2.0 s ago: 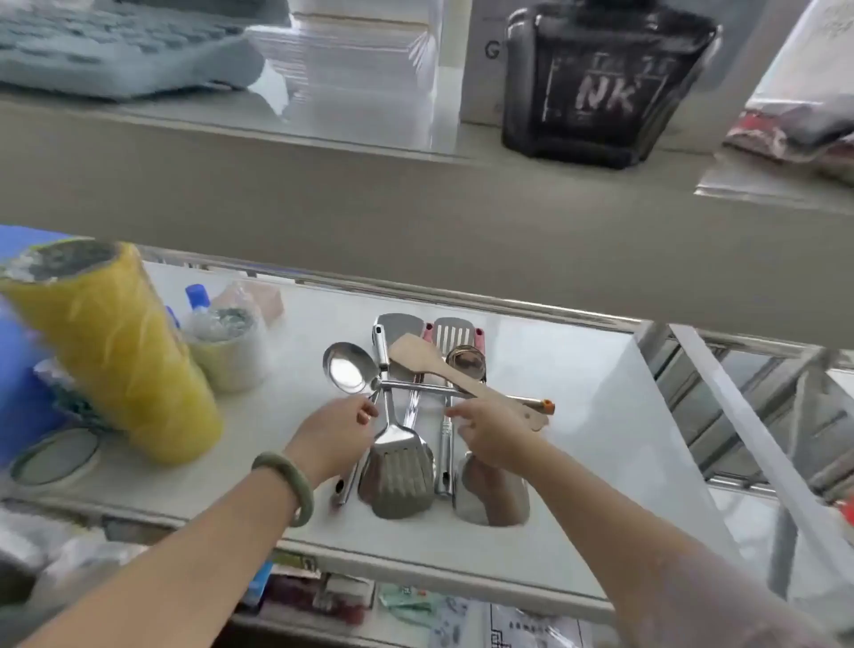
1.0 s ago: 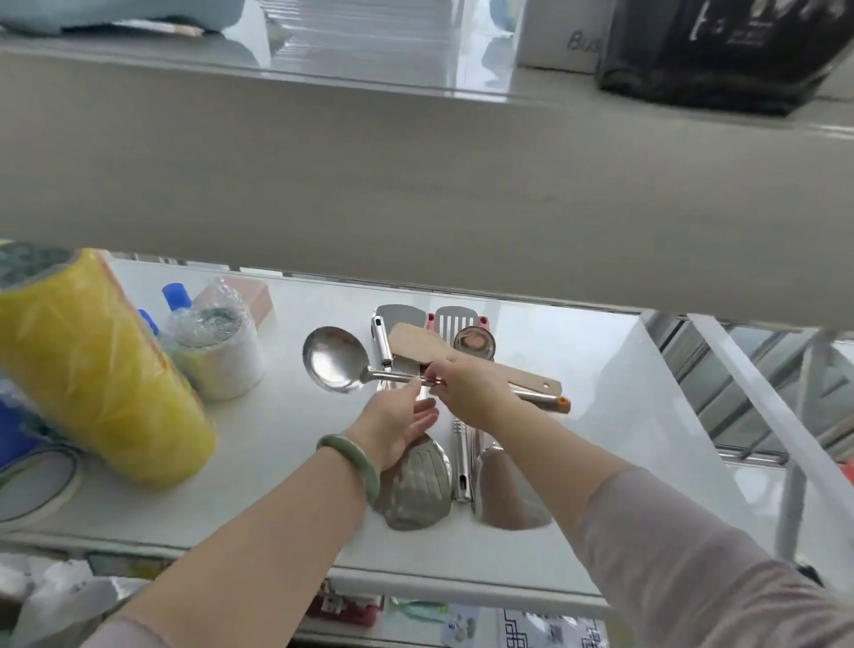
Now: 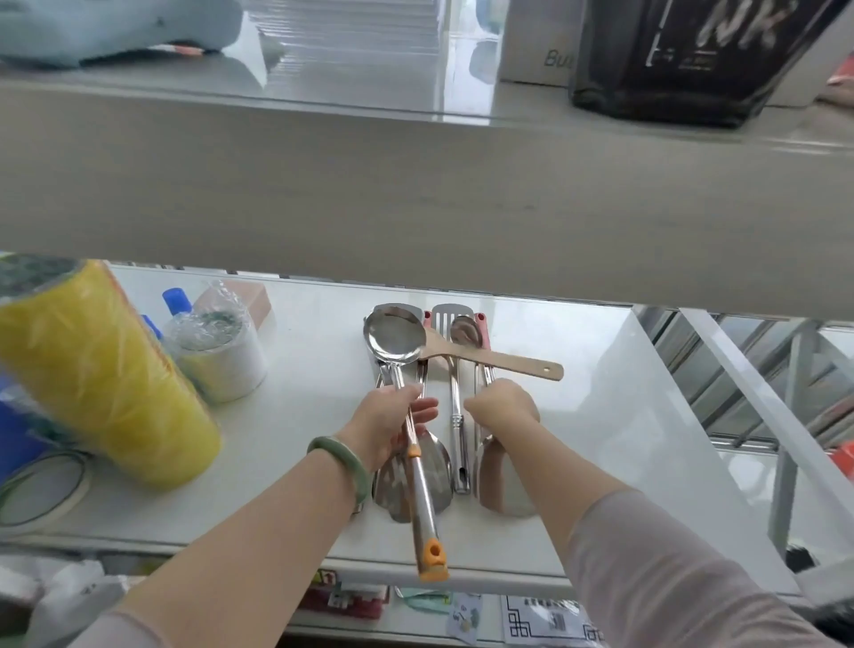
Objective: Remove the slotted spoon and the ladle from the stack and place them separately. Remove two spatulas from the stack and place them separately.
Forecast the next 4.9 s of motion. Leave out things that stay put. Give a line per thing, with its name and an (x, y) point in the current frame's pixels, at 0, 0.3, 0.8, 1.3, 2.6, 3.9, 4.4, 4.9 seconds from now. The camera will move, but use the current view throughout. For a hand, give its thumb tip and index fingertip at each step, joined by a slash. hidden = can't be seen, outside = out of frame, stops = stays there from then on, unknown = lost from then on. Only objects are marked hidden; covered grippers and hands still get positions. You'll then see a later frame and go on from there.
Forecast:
large steel ladle with orange-trimmed handle: (407, 425) (401, 427) (422, 431) (495, 432) (648, 408) (645, 416) stops
small steel ladle: (476, 394) (492, 384) (573, 388) hidden (657, 399) (649, 414) stops
slotted steel spatula: (387, 401) (387, 401) (387, 401) (387, 401) (387, 401) (320, 427) (368, 447) (431, 439)
slotted steel spatula: (455, 398) (455, 398) (455, 398) (455, 398) (455, 398) (455, 398) (460, 396) (475, 450)
left hand: (419, 385)/(425, 391) (411, 391)/(423, 387) (429, 390)/(442, 389) (481, 390)/(504, 393) (343, 403)/(366, 404) (344, 365)/(363, 380) (381, 409)/(397, 404) (428, 411)/(447, 400)
right hand: (480, 405)/(482, 413) (490, 387)/(492, 392) (545, 393)/(536, 392) (485, 403)/(477, 398) (643, 421)/(644, 428) (499, 420)/(492, 421) (453, 414)/(466, 424) (466, 452)/(473, 466)

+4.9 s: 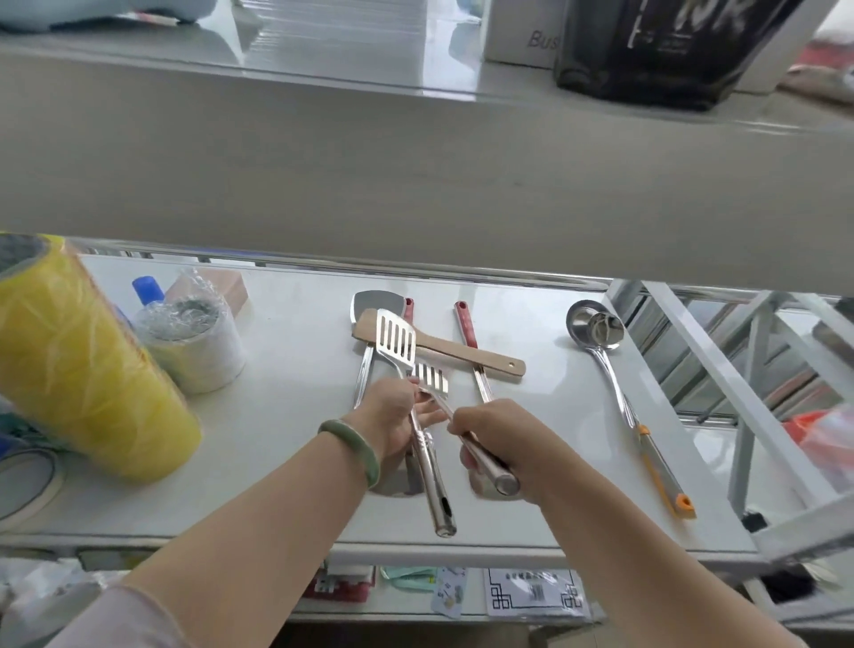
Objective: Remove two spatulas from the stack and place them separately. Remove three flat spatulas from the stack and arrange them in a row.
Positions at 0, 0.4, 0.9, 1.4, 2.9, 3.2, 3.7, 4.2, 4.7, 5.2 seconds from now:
slotted steel spatula: (416, 421) (450, 424) (497, 420) (589, 380) (588, 393) stops
slotted steel spatula: (460, 428) (480, 415) (520, 420) (614, 384) (537, 379) stops
flat steel spatula with steel handle: (363, 381) (363, 381) (363, 381) (365, 387) (293, 357) (287, 357) (334, 372) (383, 404) (365, 406) (362, 395)
flat steel spatula with red-backed handle: (404, 390) (404, 390) (404, 390) (404, 390) (385, 394) (369, 329) (391, 344) (404, 398) (388, 399) (379, 394)
flat steel spatula with red-backed handle: (483, 391) (483, 391) (483, 391) (483, 391) (483, 391) (483, 391) (483, 391) (483, 391) (492, 398) (534, 373)
left hand: (412, 395)/(430, 384) (453, 389)/(452, 373) (498, 383)/(511, 382) (357, 391)/(355, 366) (304, 380)/(306, 388) (299, 374)/(304, 376) (345, 377)/(356, 378) (409, 421)/(405, 420) (394, 420)/(388, 418) (387, 411)/(385, 413)
right hand: (451, 432)/(457, 444) (468, 435)/(457, 405) (497, 442)/(482, 408) (596, 410)/(601, 385) (388, 397)/(375, 398) (354, 327)/(350, 326) (398, 262)/(385, 271) (425, 334)/(420, 354) (495, 388)/(488, 379) (530, 361)/(517, 348)

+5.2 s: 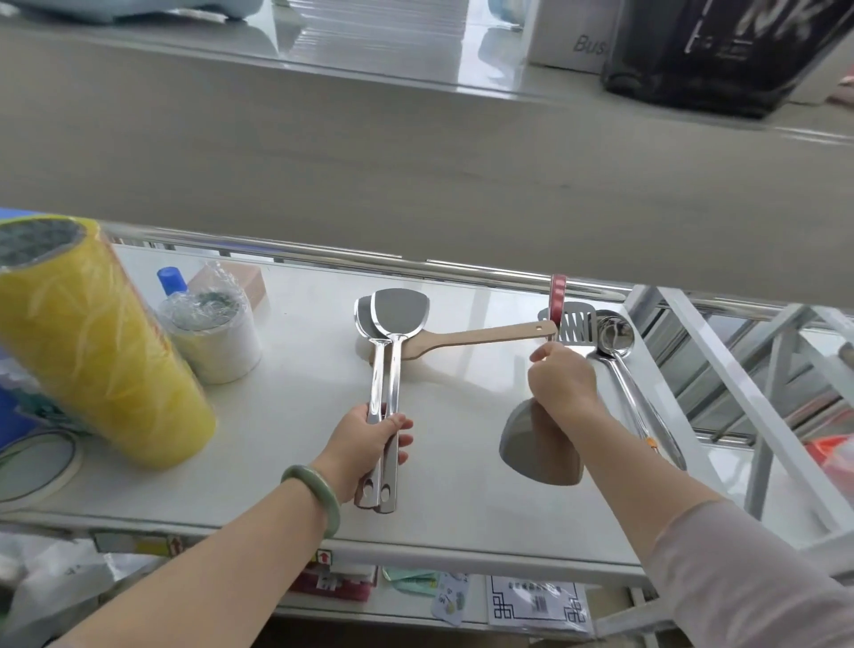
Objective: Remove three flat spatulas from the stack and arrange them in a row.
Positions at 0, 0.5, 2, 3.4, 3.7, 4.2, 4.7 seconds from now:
large steel ladle with orange-trimmed handle: (631, 401) (631, 401) (631, 401) (631, 401) (649, 412) stops
flat steel spatula with steel handle: (376, 394) (381, 392) (547, 408) (591, 412) (591, 412) (591, 412) (586, 403)
flat steel spatula with red-backed handle: (394, 394) (399, 390) (555, 408) (616, 415) (616, 415) (616, 415) (608, 405)
flat steel spatula with red-backed handle: (550, 381) (536, 344) (557, 406) (597, 409) (597, 409) (597, 409) (590, 398)
wooden spatula: (458, 338) (458, 338) (458, 338) (526, 417) (546, 409) (561, 409) (555, 405)
left hand: (400, 411)/(399, 414) (407, 408)/(404, 410) (538, 424)/(525, 422) (567, 460)/(536, 416) (560, 463)/(577, 404) (575, 456)/(566, 407) (572, 481)/(567, 432)
right hand: (546, 369)/(533, 355) (548, 344)/(526, 331) (530, 391)/(547, 367) (632, 423)/(643, 398) (647, 433)/(647, 419) (642, 414)/(647, 410) (587, 408)/(595, 382)

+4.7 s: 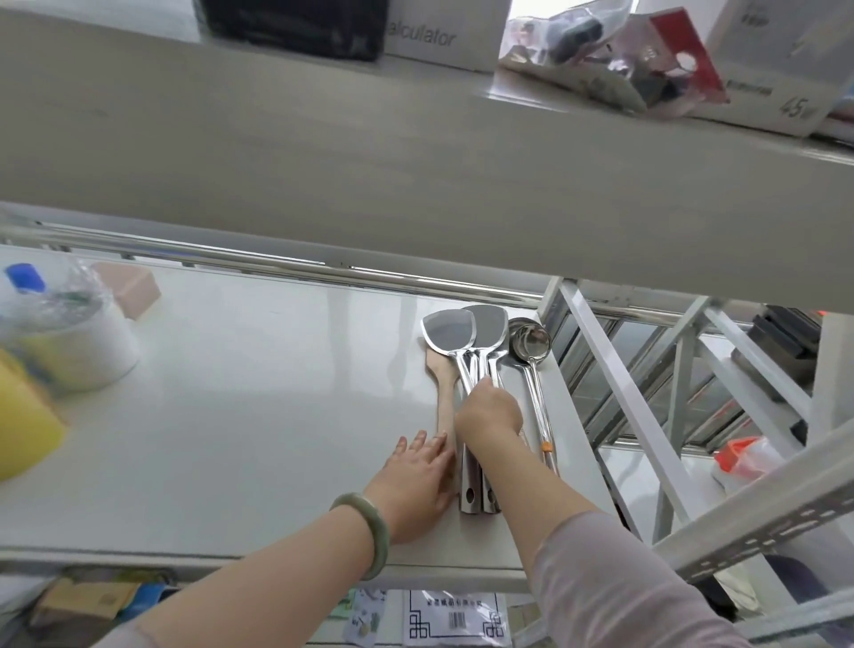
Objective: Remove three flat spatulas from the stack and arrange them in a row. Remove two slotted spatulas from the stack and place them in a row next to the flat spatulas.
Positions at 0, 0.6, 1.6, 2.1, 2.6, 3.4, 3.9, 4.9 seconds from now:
slotted steel spatula: (501, 409) (501, 409) (501, 409) (501, 409) (501, 409) (501, 409) (482, 411) (330, 392)
slotted steel spatula: (495, 374) (495, 374) (495, 374) (495, 374) (495, 374) (488, 400) (486, 402) (390, 383)
flat steel spatula with steel handle: (471, 404) (477, 387) (177, 393) (133, 391) (139, 390) stops
flat steel spatula with red-backed handle: (482, 404) (484, 388) (186, 396) (198, 392) (207, 397) stops
flat steel spatula with red-backed handle: (472, 398) (490, 385) (196, 396) (206, 395) (263, 394) stops
left hand: (451, 484)/(454, 434) (444, 455)/(448, 430) (157, 453)/(149, 464) (127, 437)/(119, 446) (119, 442)/(122, 413) (331, 438)/(348, 407) (469, 451)/(481, 443) (317, 459)/(342, 438)
right hand: (475, 409)/(488, 384) (465, 384)/(482, 371) (190, 391)/(191, 395) (209, 387)/(221, 393) (260, 383)/(282, 390) (479, 424)/(494, 397) (472, 428)/(487, 434) (384, 408)/(382, 410)

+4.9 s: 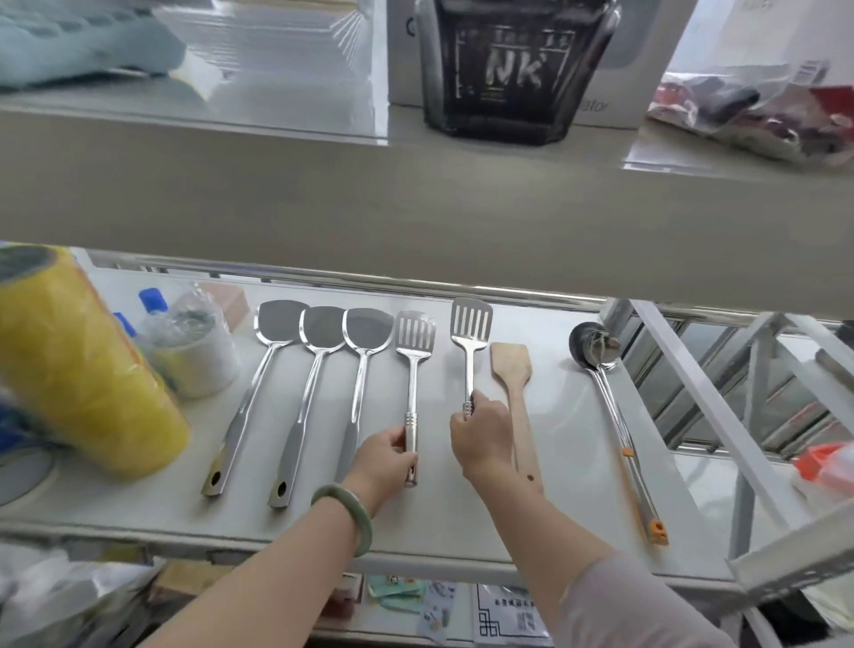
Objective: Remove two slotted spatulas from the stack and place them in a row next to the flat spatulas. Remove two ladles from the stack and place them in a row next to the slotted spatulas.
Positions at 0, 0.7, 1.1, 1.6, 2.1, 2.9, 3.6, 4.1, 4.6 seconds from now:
large steel ladle with orange-trimmed handle: (618, 425) (618, 425) (618, 425) (610, 419) (594, 410) (522, 409) (524, 410) (527, 406) (552, 412)
small steel ladle: (622, 417) (622, 417) (622, 417) (620, 414) (624, 395) (600, 390) (556, 411) (550, 414) (578, 427)
wooden spatula: (518, 414) (518, 414) (518, 414) (518, 414) (518, 414) (575, 406) (569, 406) (550, 427) (594, 424)
left hand: (409, 460)/(429, 441) (425, 457)/(407, 416) (541, 456)/(536, 422) (640, 504)/(623, 481) (622, 471)/(612, 482) (532, 463)/(518, 464) (547, 473)/(522, 474) (561, 467)/(522, 465) (540, 465)/(523, 460)
right hand: (467, 414)/(465, 415) (457, 421)/(473, 407) (644, 434)/(642, 416) (630, 450)/(635, 462) (622, 439)/(630, 459) (583, 422)/(579, 425) (591, 426)/(600, 423) (576, 464)/(572, 445) (613, 461)/(613, 453)

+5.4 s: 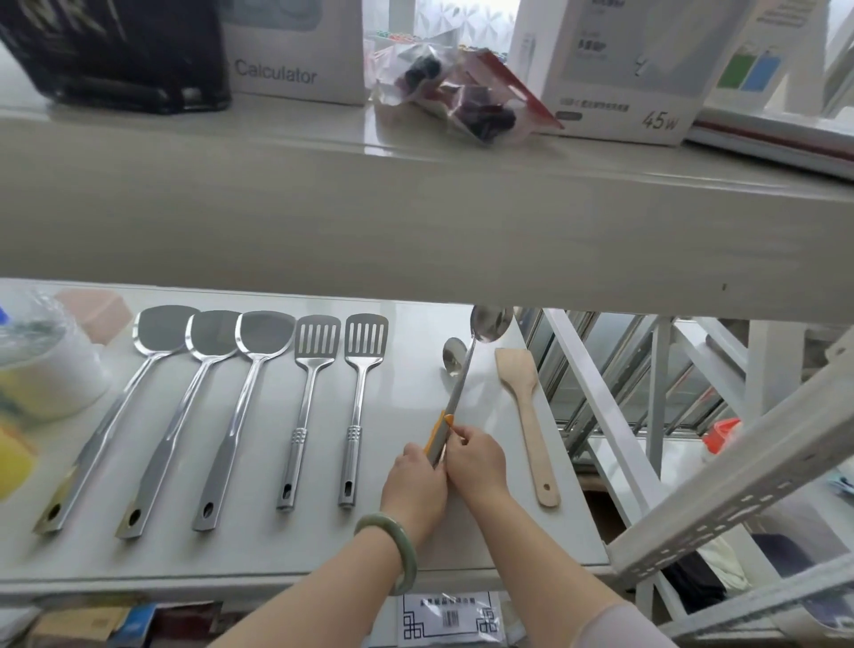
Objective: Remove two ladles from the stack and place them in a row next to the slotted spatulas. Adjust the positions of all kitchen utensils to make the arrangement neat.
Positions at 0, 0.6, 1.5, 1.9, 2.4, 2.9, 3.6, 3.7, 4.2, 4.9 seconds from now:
large steel ladle with orange-trimmed handle: (451, 405) (425, 406) stops
small steel ladle: (459, 408) (472, 414) (479, 422) stops
slotted steel spatula: (356, 408) (356, 408) (356, 408) (356, 408) (356, 408) (356, 408) (356, 408) (356, 408) (356, 408) (377, 411)
flat steel spatula with red-backed handle: (177, 420) (177, 420) (177, 420) (177, 420) (171, 411) (199, 404) (184, 408) (185, 407) (179, 409) (180, 414)
flat steel spatula with red-backed handle: (239, 415) (239, 415) (239, 415) (234, 411) (248, 405) (248, 405) (253, 405) (254, 405) (250, 409) (257, 416)
left hand: (442, 454)/(424, 460) (419, 460)/(403, 461) (102, 485)/(110, 446) (95, 486)/(109, 439) (84, 469)/(94, 432) (93, 463)/(98, 422) (186, 492)/(201, 448) (186, 494)/(200, 449) (188, 497)/(195, 454) (312, 485)/(319, 466)
right hand: (453, 431)/(441, 444) (470, 441)/(476, 428) (216, 451)/(233, 404) (218, 468)/(227, 420) (118, 466)/(143, 415) (168, 458)/(185, 414) (234, 462)/(250, 415) (234, 463)/(250, 416) (232, 444)/(252, 406) (362, 469)/(367, 428)

